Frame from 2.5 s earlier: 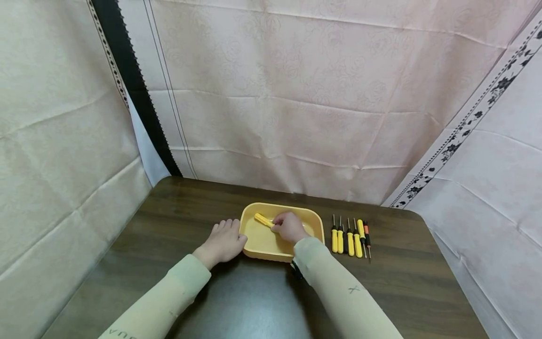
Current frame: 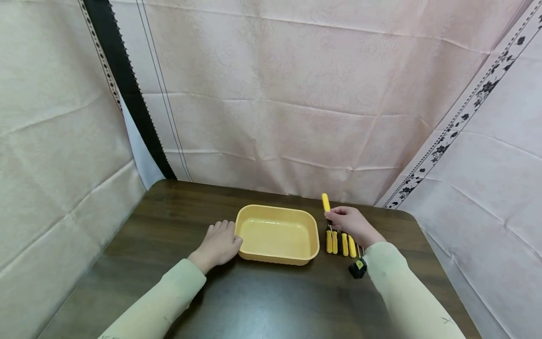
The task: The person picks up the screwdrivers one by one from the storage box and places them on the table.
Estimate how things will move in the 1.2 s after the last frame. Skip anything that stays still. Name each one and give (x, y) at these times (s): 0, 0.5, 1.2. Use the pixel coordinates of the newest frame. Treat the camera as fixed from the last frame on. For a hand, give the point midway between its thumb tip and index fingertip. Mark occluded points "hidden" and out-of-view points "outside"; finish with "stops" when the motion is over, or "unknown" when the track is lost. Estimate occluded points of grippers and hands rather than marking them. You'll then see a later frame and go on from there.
yellow-handled screwdriver: (329, 218) (363, 231) (370, 241)
right hand: (325, 214) (358, 227) (367, 240)

